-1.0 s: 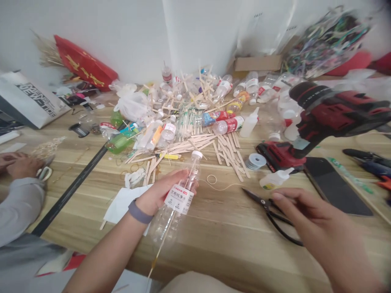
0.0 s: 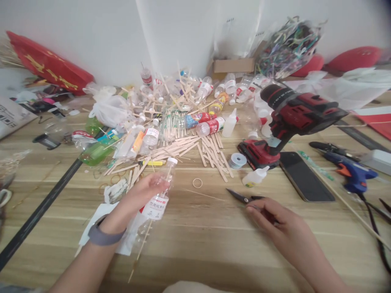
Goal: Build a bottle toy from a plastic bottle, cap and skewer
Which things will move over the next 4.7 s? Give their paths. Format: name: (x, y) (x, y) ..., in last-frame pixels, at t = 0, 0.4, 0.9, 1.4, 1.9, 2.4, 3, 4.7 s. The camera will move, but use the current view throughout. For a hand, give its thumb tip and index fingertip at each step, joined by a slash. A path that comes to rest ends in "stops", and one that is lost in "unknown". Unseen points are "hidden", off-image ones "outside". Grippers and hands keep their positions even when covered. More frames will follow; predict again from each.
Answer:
clear plastic bottle with skewer: (153, 208) (153, 179) (148, 205) stops
thin tan string: (209, 196) (192, 198) (212, 211) (214, 213) (219, 217) (219, 217) (220, 219) (178, 205)
left hand: (172, 181)/(169, 175) (163, 179)/(158, 166) (203, 216)/(207, 216) (195, 217)/(198, 209) (224, 220)/(222, 216) (218, 221)/(222, 224) (219, 221)/(221, 224) (292, 279)/(292, 283)
right hand: (248, 208)/(246, 210) (225, 209)/(225, 216) (232, 209)/(225, 217) (230, 217)/(223, 222) (224, 224)/(218, 223) (226, 220)/(223, 224) (224, 220)/(223, 223) (198, 213)/(190, 210)

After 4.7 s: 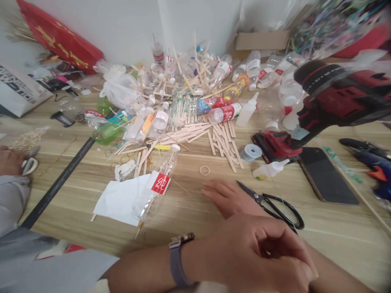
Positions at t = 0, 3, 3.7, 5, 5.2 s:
black scissors: (272, 204) (267, 253) (263, 247) (293, 219) (293, 219)
small white plastic ring: (205, 170) (205, 170) (205, 170) (205, 170) (213, 171)
thin tan string: (185, 189) (195, 196) (195, 194) (182, 183) (184, 182)
left hand: (304, 275)/(305, 279) (231, 204)/(223, 216) (228, 204)/(222, 215) (214, 190)/(206, 203) (210, 185)/(205, 196)
right hand: (204, 199)/(195, 195) (276, 246)/(227, 229) (266, 241)/(228, 234) (210, 173)/(206, 175) (220, 175)/(215, 177)

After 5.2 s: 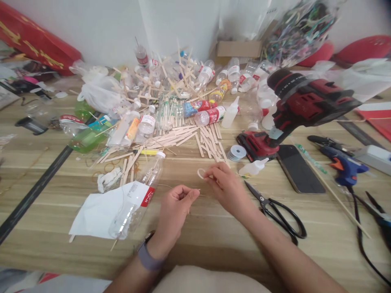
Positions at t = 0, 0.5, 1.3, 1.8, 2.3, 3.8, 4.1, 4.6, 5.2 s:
small white plastic ring: (202, 173) (203, 188) (213, 202) (216, 217) (215, 220) (222, 226) (224, 225) (207, 205) (206, 205)
thin tan string: (173, 187) (172, 187) (170, 188) (172, 192) (173, 190) (169, 194) (170, 199) (164, 197) (163, 196)
left hand: (199, 188)/(195, 200) (204, 190)/(200, 199) (210, 197)/(209, 204) (209, 210)/(211, 212) (212, 212)/(213, 213) (212, 222)/(217, 216) (218, 222)/(215, 227) (206, 198)/(199, 202) (207, 196)/(205, 200)
right hand: (208, 177)/(204, 179) (206, 196)/(204, 202) (220, 196)/(215, 202) (219, 193)/(214, 198) (220, 194)/(216, 195) (210, 194)/(210, 201) (210, 193)/(210, 199) (210, 201)/(207, 200) (215, 204)/(210, 207)

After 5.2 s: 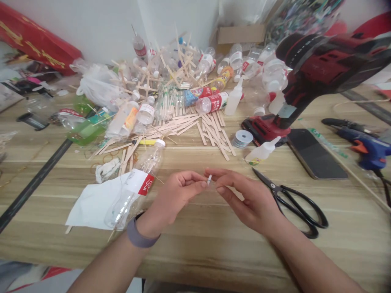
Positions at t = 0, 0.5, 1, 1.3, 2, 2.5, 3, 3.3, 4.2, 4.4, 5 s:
small white plastic ring: (209, 180) (207, 183) (212, 197) (210, 188) (208, 195) (211, 199) (213, 194) (211, 194) (211, 194) (210, 197) (212, 195)
left hand: (210, 181)/(208, 187) (208, 180)/(205, 187) (216, 190)/(217, 196) (210, 181)/(209, 188) (209, 189)/(208, 196) (206, 189)/(208, 195) (209, 181)/(205, 189) (209, 181)/(207, 188) (209, 181)/(208, 189) (208, 184)/(205, 192) (207, 190)/(211, 194)
right hand: (220, 189)/(215, 192) (217, 191)/(209, 199) (217, 185)/(213, 191) (215, 182)/(210, 182) (213, 192)/(207, 199) (215, 187)/(213, 194) (214, 183)/(213, 186) (214, 184)/(209, 187) (215, 182)/(211, 185) (216, 185)/(212, 190) (216, 185)/(213, 192)

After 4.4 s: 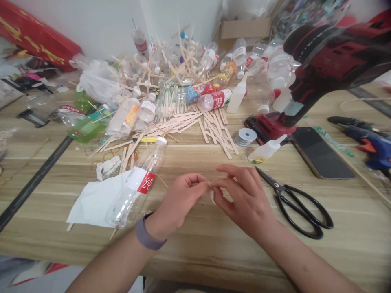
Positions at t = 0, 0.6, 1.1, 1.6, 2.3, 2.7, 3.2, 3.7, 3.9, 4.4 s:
small white plastic ring: (213, 196) (215, 194) (214, 195) (206, 189) (213, 193) (211, 190) (213, 188) (218, 185) (216, 186) (211, 197)
left hand: (211, 183)/(208, 191) (210, 189)/(213, 193) (212, 181)/(207, 189) (207, 177)/(205, 186) (209, 184)/(210, 190) (207, 180)/(207, 188) (209, 179)/(208, 188) (206, 173)/(204, 181) (205, 170)/(207, 175) (209, 175)/(204, 186)
right hand: (219, 184)/(215, 189) (219, 184)/(216, 191) (217, 181)/(214, 185) (215, 184)/(212, 186) (220, 182)/(218, 190) (217, 181)/(217, 187) (219, 180)/(219, 189) (230, 173)/(230, 178) (228, 173)/(229, 177) (217, 183)/(220, 191)

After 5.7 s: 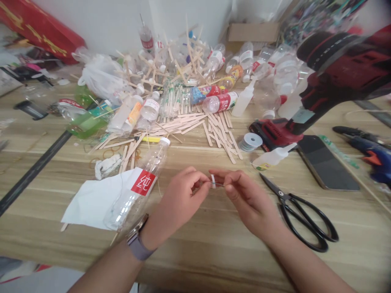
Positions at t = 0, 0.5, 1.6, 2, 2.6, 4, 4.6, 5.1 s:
small white plastic ring: (213, 181) (214, 178) (218, 191) (224, 188) (229, 189) (206, 176) (217, 190) (223, 192)
thin tan string: (160, 189) (159, 188) (159, 192) (162, 194) (213, 182) (213, 187) (216, 187) (217, 184)
left hand: (208, 183)/(211, 189) (206, 180)/(206, 187) (211, 182)/(212, 188) (204, 192)/(216, 192) (205, 182)/(207, 182) (208, 178)/(205, 184) (218, 187)/(213, 193) (219, 184)/(215, 194)
right hand: (225, 184)/(224, 190) (219, 189)/(218, 196) (224, 183)/(222, 188) (233, 176)/(232, 182) (235, 168)/(237, 170) (222, 187)/(214, 179) (224, 184)/(217, 189) (227, 185)/(216, 188)

